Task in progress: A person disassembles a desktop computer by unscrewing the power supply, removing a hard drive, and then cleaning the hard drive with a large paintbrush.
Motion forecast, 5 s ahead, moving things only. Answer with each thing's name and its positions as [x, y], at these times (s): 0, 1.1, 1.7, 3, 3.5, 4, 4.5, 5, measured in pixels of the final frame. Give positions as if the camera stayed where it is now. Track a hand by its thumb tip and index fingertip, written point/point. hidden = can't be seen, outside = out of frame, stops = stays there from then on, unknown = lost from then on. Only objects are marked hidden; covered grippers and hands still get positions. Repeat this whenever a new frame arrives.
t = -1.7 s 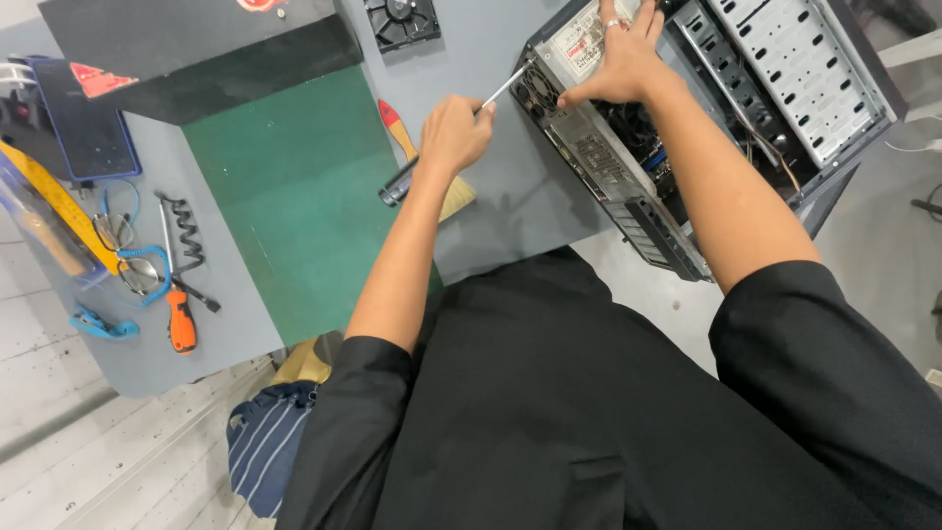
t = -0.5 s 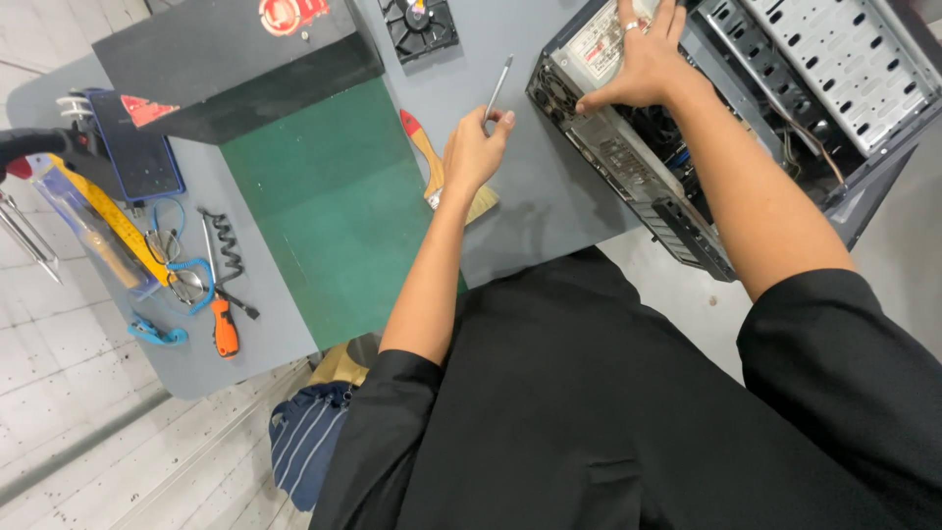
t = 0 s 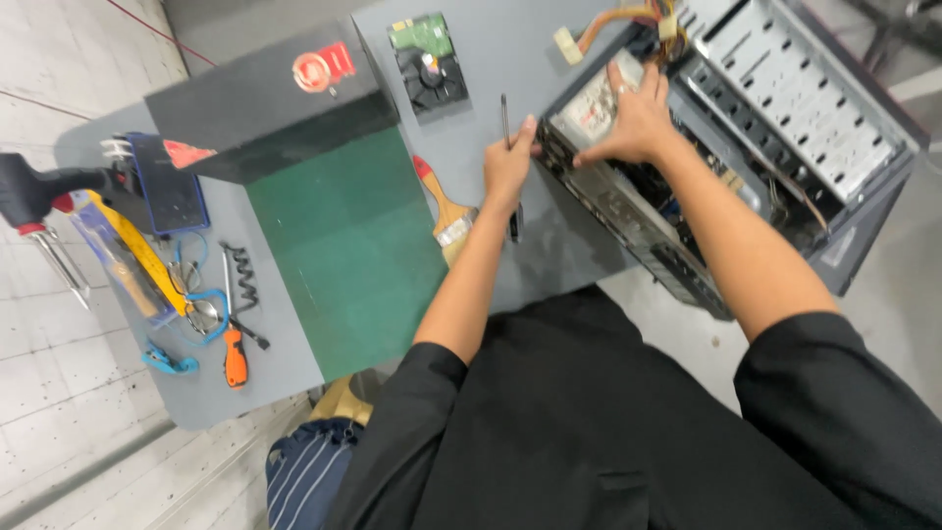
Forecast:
long screwdriver with black handle: [509, 169] [470, 229] [472, 196] [473, 194] [490, 205] [470, 192] [477, 198] [482, 199]
left hand: [532, 121]/[539, 139] [504, 191]/[518, 177] [521, 154]/[530, 147] [525, 148]/[516, 170] [536, 153]/[529, 161] [536, 143]/[535, 154] [543, 141]/[538, 154] [549, 139]/[537, 152]

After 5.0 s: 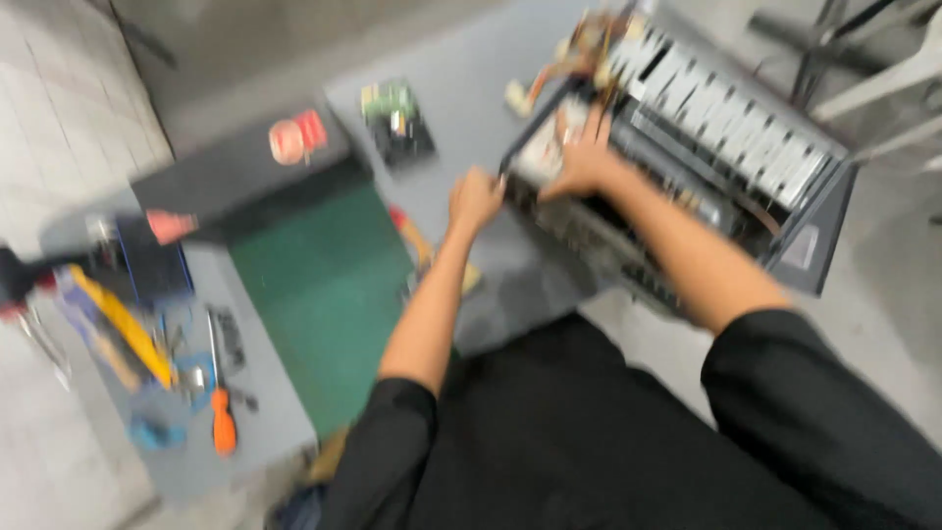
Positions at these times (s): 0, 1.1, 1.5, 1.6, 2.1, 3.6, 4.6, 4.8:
long screwdriver with black handle: [450, 240] [434, 227] [437, 231] [439, 233] [446, 234] [438, 230] [449, 244] [455, 240]
left hand: [505, 178]/[497, 191] [492, 189]/[495, 194] [493, 185]/[489, 194] [493, 185]/[488, 197] [504, 172]/[508, 175] [507, 174]/[503, 178] [503, 178]/[507, 180] [505, 181]/[508, 184]

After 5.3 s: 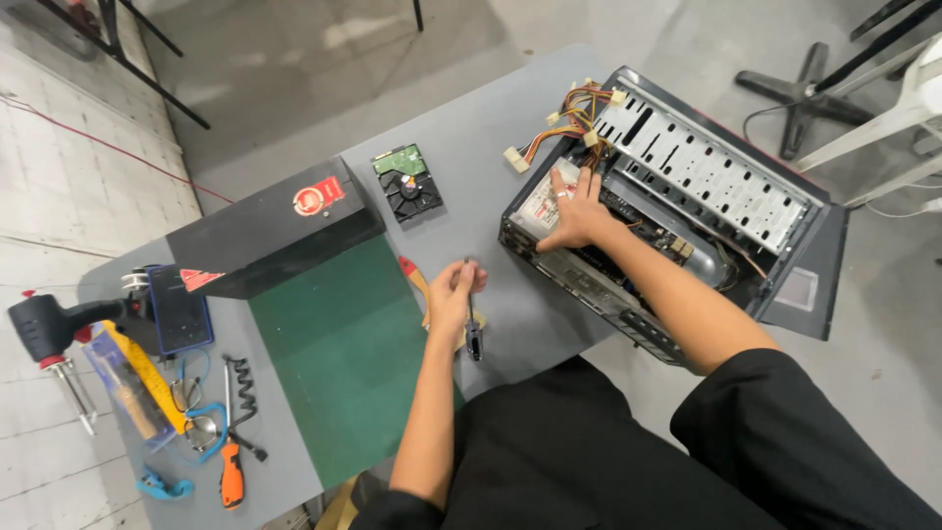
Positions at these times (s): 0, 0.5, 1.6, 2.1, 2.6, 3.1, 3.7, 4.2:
long screwdriver with black handle: [471, 309] [487, 348] [471, 358] [452, 288] stops
left hand: [470, 265]/[476, 266] [497, 322]/[505, 333] [484, 339]/[487, 344] [471, 264]/[475, 266] [475, 269]/[478, 277] [480, 269]/[484, 275] [477, 267]/[477, 279] [481, 265]/[482, 265]

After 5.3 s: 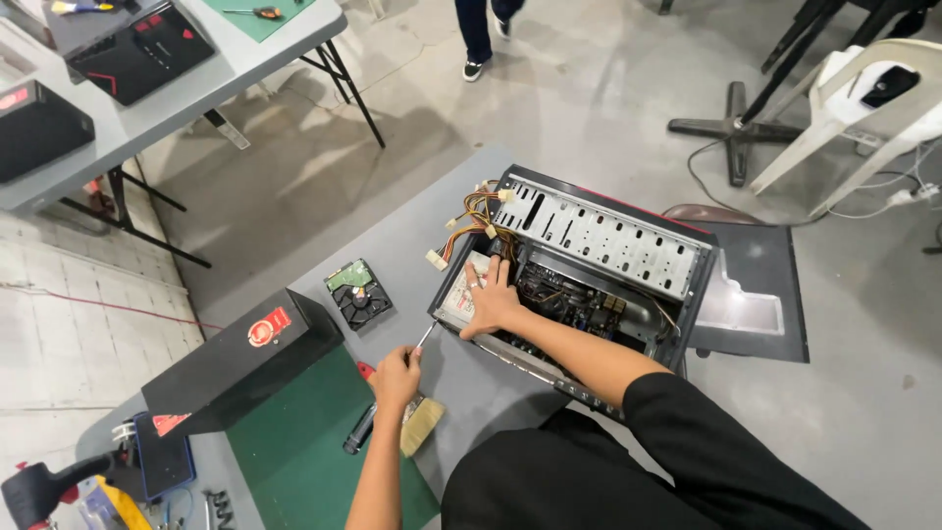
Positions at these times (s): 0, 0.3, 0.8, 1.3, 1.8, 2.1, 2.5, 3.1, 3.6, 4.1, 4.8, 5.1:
long screwdriver with black handle: [389, 389] [408, 386] [407, 395] [387, 396] [404, 392] [398, 397] [414, 395] [404, 389] [392, 389] [384, 390] [432, 428] [434, 427]
left hand: [420, 351]/[420, 356] [427, 358]/[431, 373] [428, 343]/[433, 358] [421, 355]/[418, 358] [428, 349]/[433, 364] [430, 350]/[427, 351] [432, 344]/[442, 357] [427, 340]/[442, 353] [436, 339]/[434, 347] [431, 337]/[430, 340] [435, 352]/[443, 367] [430, 350]/[441, 358]
right hand: [458, 340]/[470, 262] [464, 348]/[472, 274] [461, 350]/[474, 269] [460, 350]/[472, 271] [459, 349]/[472, 273] [462, 350]/[473, 271] [460, 349]/[470, 271] [459, 345]/[467, 269] [464, 353]/[480, 273] [459, 348]/[471, 268] [461, 363]/[462, 282] [438, 355]/[467, 298]

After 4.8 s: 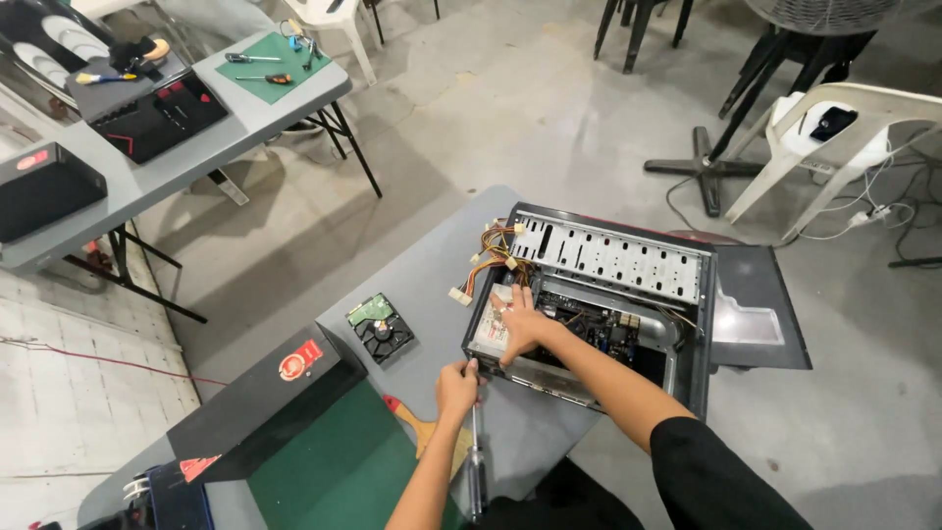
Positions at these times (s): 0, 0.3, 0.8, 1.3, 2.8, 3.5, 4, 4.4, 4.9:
long screwdriver with black handle: [475, 437] [477, 438] [478, 440] [602, 404] [560, 442] [527, 452] [520, 453] stops
open desktop computer case: [595, 312] [595, 312] [595, 312] [587, 315] [510, 273] [480, 304] stops
left hand: [473, 361]/[481, 376] [468, 360]/[477, 368] [466, 362]/[473, 362] [475, 299]/[469, 282] [492, 372]/[489, 347] [487, 378]/[484, 360] stops
right hand: [501, 368]/[493, 293] [481, 361]/[503, 305] [480, 462]/[480, 451] [577, 432]/[589, 423] [559, 486]/[569, 465] [533, 490]/[541, 471] [525, 491]/[534, 473] [520, 487]/[529, 470] [517, 489]/[528, 471]

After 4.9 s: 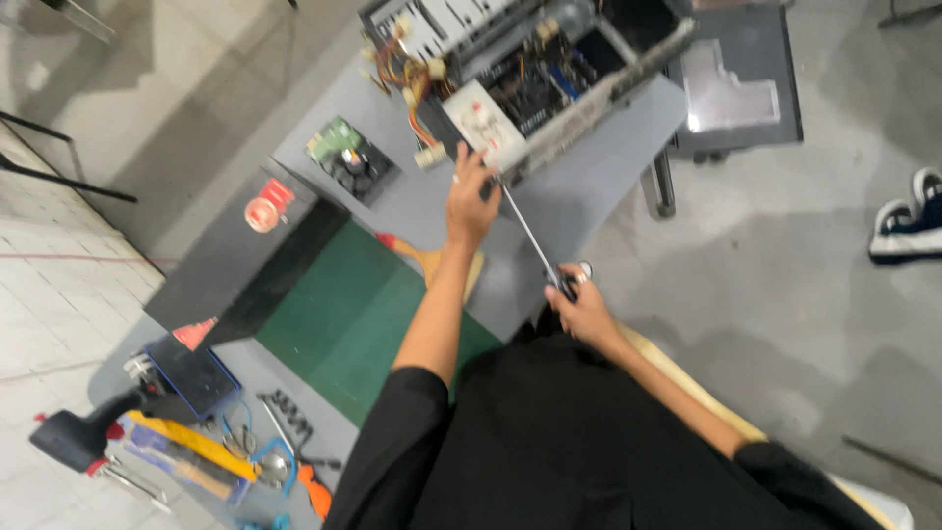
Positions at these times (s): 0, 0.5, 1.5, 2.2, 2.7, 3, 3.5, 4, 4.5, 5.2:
right hand: [550, 288]/[557, 270] [552, 294]/[567, 278] [570, 272]/[553, 295] [566, 265]/[545, 294] [547, 282]/[544, 300] [554, 272]/[551, 292] [569, 267]/[546, 288] [578, 269]/[573, 291] [563, 288]/[568, 287] [560, 293]/[572, 287]

